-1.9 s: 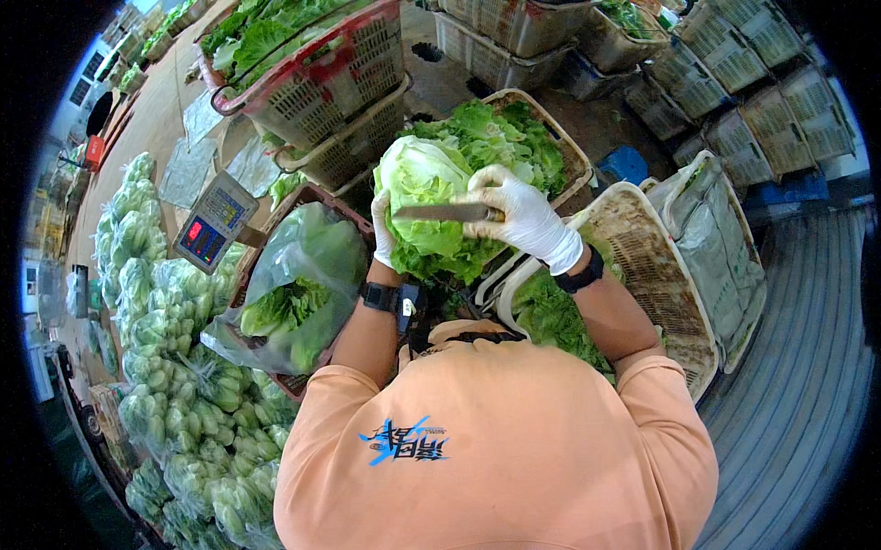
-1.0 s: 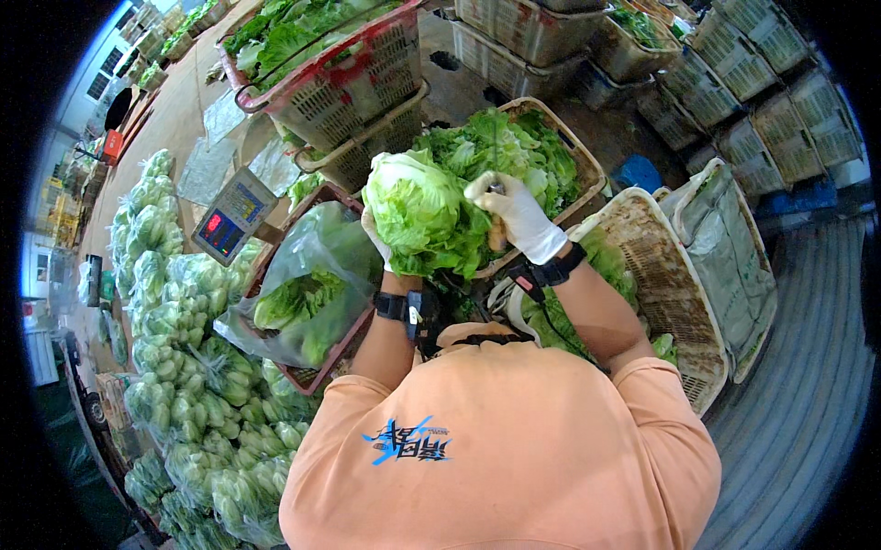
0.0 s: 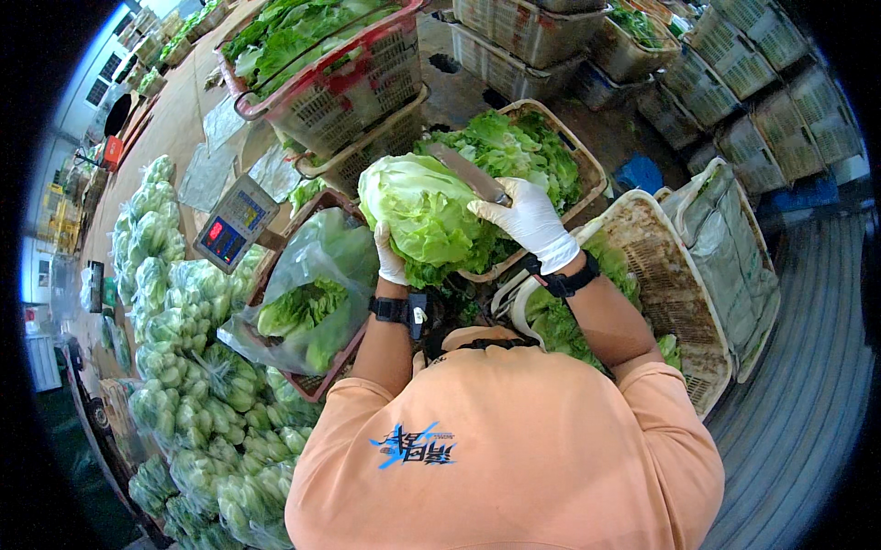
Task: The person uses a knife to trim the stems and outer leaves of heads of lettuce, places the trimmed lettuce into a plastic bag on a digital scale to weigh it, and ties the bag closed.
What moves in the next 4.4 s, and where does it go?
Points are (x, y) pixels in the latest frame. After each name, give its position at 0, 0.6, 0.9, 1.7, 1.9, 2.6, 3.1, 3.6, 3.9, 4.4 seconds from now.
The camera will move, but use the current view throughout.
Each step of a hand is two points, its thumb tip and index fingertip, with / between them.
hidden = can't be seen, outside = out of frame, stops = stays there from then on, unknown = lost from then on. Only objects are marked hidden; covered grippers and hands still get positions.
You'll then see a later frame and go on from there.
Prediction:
knife with wooden handle: (474, 177) (506, 147) (513, 176) (517, 135) (497, 145) (468, 173) (522, 123) (540, 189) (671, 295) (655, 459)
head of lettuce: (424, 214) (431, 225) (466, 233) (458, 227) (467, 234) (493, 258) (461, 275) (482, 220) (493, 210) (510, 194)
left hand: (375, 221)/(405, 197) (373, 223)/(407, 195) (419, 212)/(437, 201) (406, 188)/(459, 170) (412, 196)/(457, 184) (461, 244)/(481, 233) (420, 249)/(457, 229) (444, 197)/(467, 195) (486, 140)/(475, 148) (635, 314)/(634, 312)
right hand: (479, 207)/(490, 196) (493, 173)/(489, 168) (487, 200)/(485, 195) (502, 158)/(506, 150) (482, 176)/(484, 167) (484, 210)/(492, 199) (511, 154)/(517, 143) (523, 218)/(527, 206) (658, 296)/(661, 285) (638, 464)/(640, 467)

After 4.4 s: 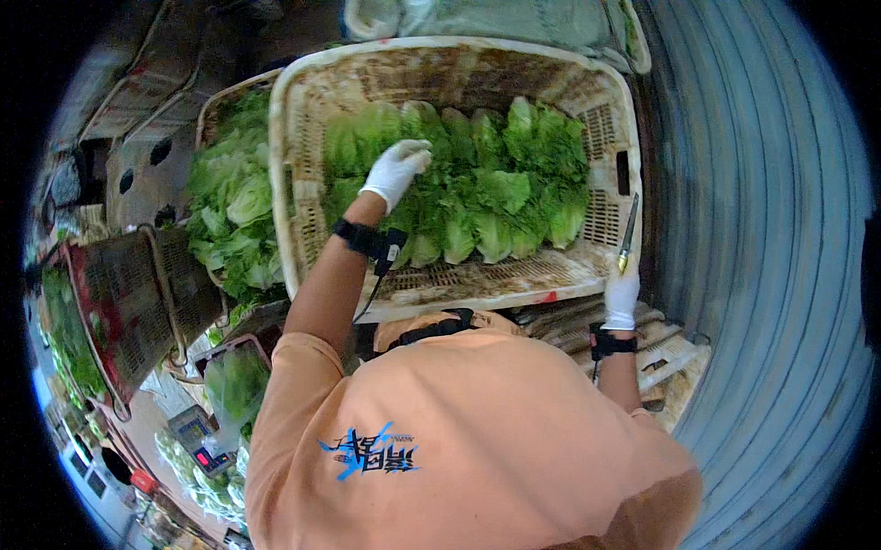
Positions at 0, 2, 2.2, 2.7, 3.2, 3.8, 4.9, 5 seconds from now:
knife with wooden handle: (628, 236) (246, 254) (208, 275) (230, 183) (236, 278) (140, 198) (247, 240) (247, 242)
head of lettuce: hidden (286, 307) (259, 309) (187, 315) (177, 279) (137, 255) (175, 195) (176, 196)
left hand: (427, 152)/(431, 145) (250, 283)/(242, 252) (220, 281)/(216, 261) (185, 313)/(163, 313) (209, 298)/(166, 286) (155, 305)/(156, 265) (184, 280)/(168, 272) (181, 282)/(175, 271)
right hand: (613, 259)/(620, 257) (271, 232)/(250, 225) (234, 243)/(211, 246) (245, 184)/(255, 178) (199, 229)/(197, 254) (177, 245)/(172, 223) (222, 188)/(210, 205) (222, 183)/(208, 203)

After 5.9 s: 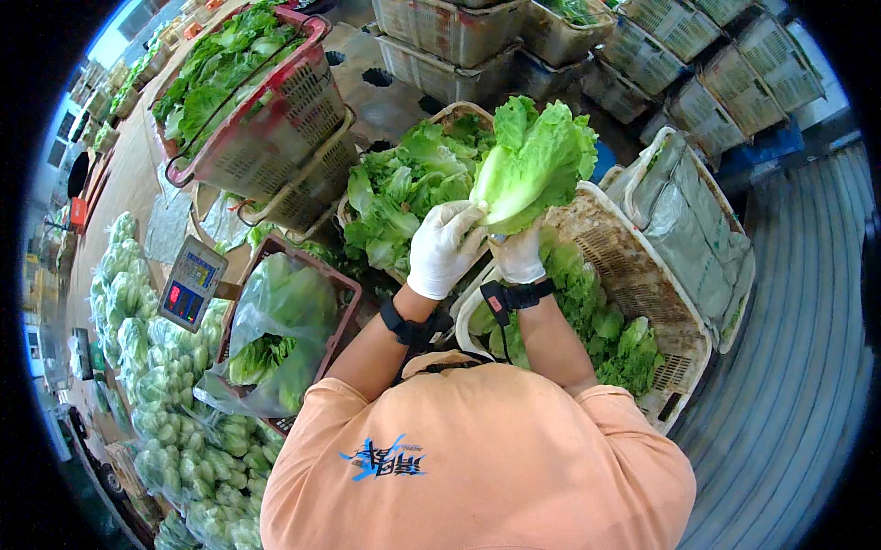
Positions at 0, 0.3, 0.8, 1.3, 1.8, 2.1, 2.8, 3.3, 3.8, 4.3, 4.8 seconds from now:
knife with wooden handle: (497, 238) (516, 238) (543, 238) (567, 238) (558, 286) hidden hidden hidden hidden hidden hidden
head of lettuce: (533, 165) (538, 177) (525, 170) (348, 265) (414, 339) (398, 400) (235, 398) (256, 375) (251, 381) (233, 376) (233, 376)
clear plastic bag of lettuce: (273, 337) (273, 337) (273, 337) (273, 337) (273, 337) (273, 337) (252, 357) (243, 362) (232, 370) (230, 358) (235, 365)
left hand: (483, 233)/(480, 214) (478, 224)/(472, 217) (425, 206)/(414, 193) (357, 297)/(390, 256) (415, 361)/(384, 310) (384, 387)/(355, 334) (218, 435)/(206, 406) (202, 445)/(212, 408) (196, 457)/(200, 416) (155, 459)/(164, 418) (194, 430)/(192, 427)
right hand: (546, 206)/(508, 189) (539, 205)/(506, 185) (544, 207)/(514, 189) (560, 248)/(558, 244) (555, 253)/(565, 227) (440, 351)/(418, 312) (258, 374)/(242, 368) (281, 405)/(263, 406) (276, 400)/(253, 399) (273, 259)/(232, 251) (262, 323)/(226, 312)

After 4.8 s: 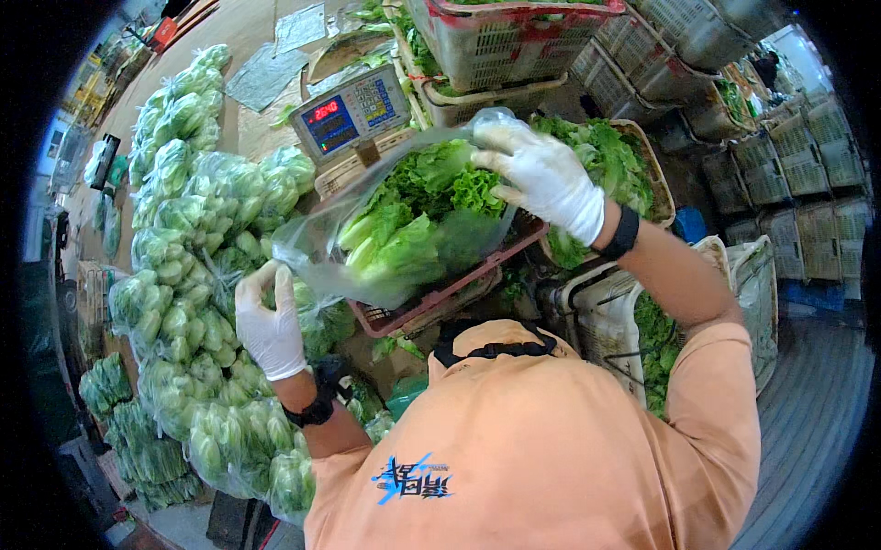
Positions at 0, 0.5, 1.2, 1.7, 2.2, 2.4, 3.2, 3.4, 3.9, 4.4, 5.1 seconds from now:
knife with wooden handle: hidden hidden hidden (689, 292) (667, 287) (674, 304) (671, 304) (679, 324) (682, 360) (696, 355) (768, 248)
head of lettuce: hidden hidden hidden hidden hidden hidden (688, 334) (688, 334) (669, 358) (690, 350) (753, 303)
clear plastic bag of lettuce: (406, 217) (404, 208) (432, 212) (454, 211) stops
left hand: (297, 270)/(288, 266) (487, 206)/(474, 194) (446, 219)/(456, 183) (411, 185)/(405, 172) (650, 244)/(652, 243) (644, 269)/(656, 249) (625, 277)/(624, 259) (625, 277)/(624, 261) (629, 278)/(623, 263) (636, 281)/(637, 259) (702, 293)/(697, 279)
right hand: (507, 191)/(480, 153) (520, 183)/(510, 175) (547, 195)/(538, 174) (673, 345)/(670, 340) (646, 300)/(650, 302) (659, 320)/(663, 320) (665, 325)/(667, 314) (675, 347)/(674, 336) (662, 367)/(663, 373) (675, 370)/(683, 364) (746, 279)/(750, 267)

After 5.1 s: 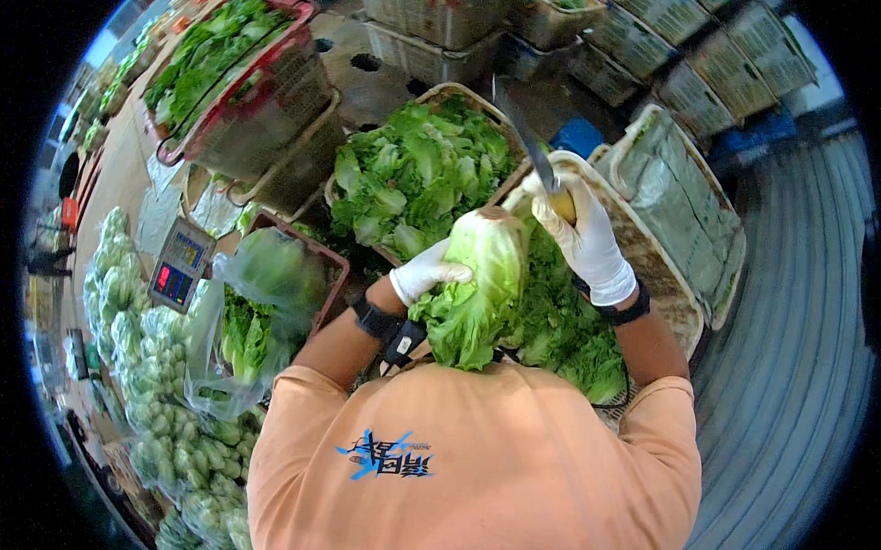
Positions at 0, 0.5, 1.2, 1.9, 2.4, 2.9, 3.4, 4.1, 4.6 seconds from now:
knife with wooden handle: (534, 154) (430, 212) (460, 130) (406, 119) (402, 228) (467, 141) (493, 147) (442, 58) (453, 155)
head of lettuce: (476, 286) (404, 256) (397, 228) (381, 232) (386, 236) (418, 201) (443, 193) (376, 252) (387, 232)
left hand: (470, 275)/(497, 241) (424, 260)/(431, 219) (388, 245)/(405, 214) (365, 253)/(407, 213) (394, 266)/(408, 218) (390, 198)/(403, 197) (411, 184)/(402, 166) (343, 234)/(391, 222) (348, 226)/(383, 212)
right hand: (538, 214)/(545, 189) (486, 222)/(473, 200) (478, 169)/(483, 164) (426, 145)/(426, 135) (457, 212)/(445, 195) (456, 202)/(452, 188) (492, 186)/(463, 189) (440, 112)/(449, 104) (437, 215)/(437, 182)

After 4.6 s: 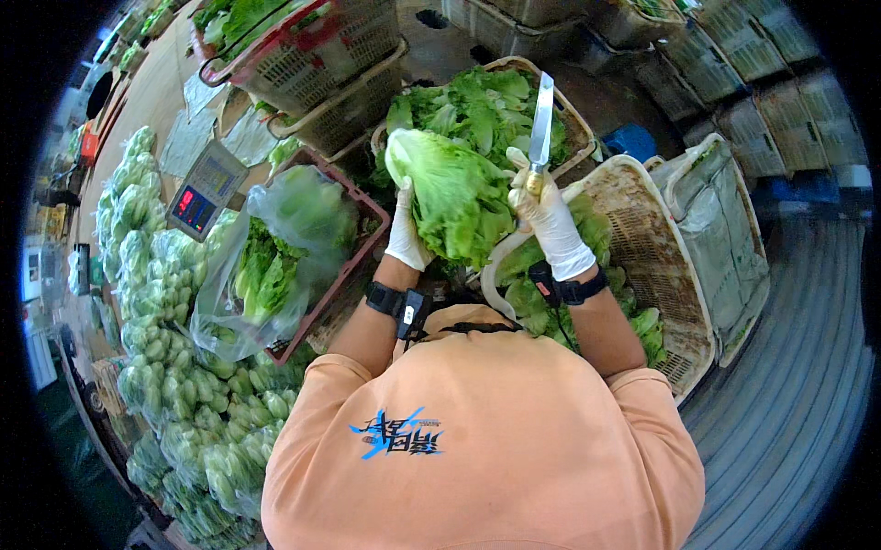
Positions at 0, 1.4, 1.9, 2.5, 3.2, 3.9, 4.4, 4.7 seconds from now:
knife with wooden handle: (540, 135) (611, 224) (608, 202) (313, 155) (318, 176) (609, 275) (613, 322) (592, 323)
head of lettuce: (452, 195) (474, 227) (212, 320) (246, 277) (265, 262) (265, 262) hidden hidden
clear plastic bag of lettuce: (275, 257) (275, 257) (275, 257) (270, 258) (277, 248) (281, 236) stops
left hand: (405, 179)/(443, 173) (390, 214)/(417, 193) (185, 339)/(168, 333) (319, 249)/(313, 231) (351, 246)/(349, 219) (391, 261)/(392, 259) (569, 237)/(564, 247) (529, 270)/(518, 279)
right hand: (509, 190)/(511, 156) (588, 239)/(577, 232) (565, 219)/(554, 210) (313, 218)/(322, 208) (315, 235)/(324, 223) (592, 281)/(587, 276) (594, 327)/(588, 326) (576, 332)/(577, 341)

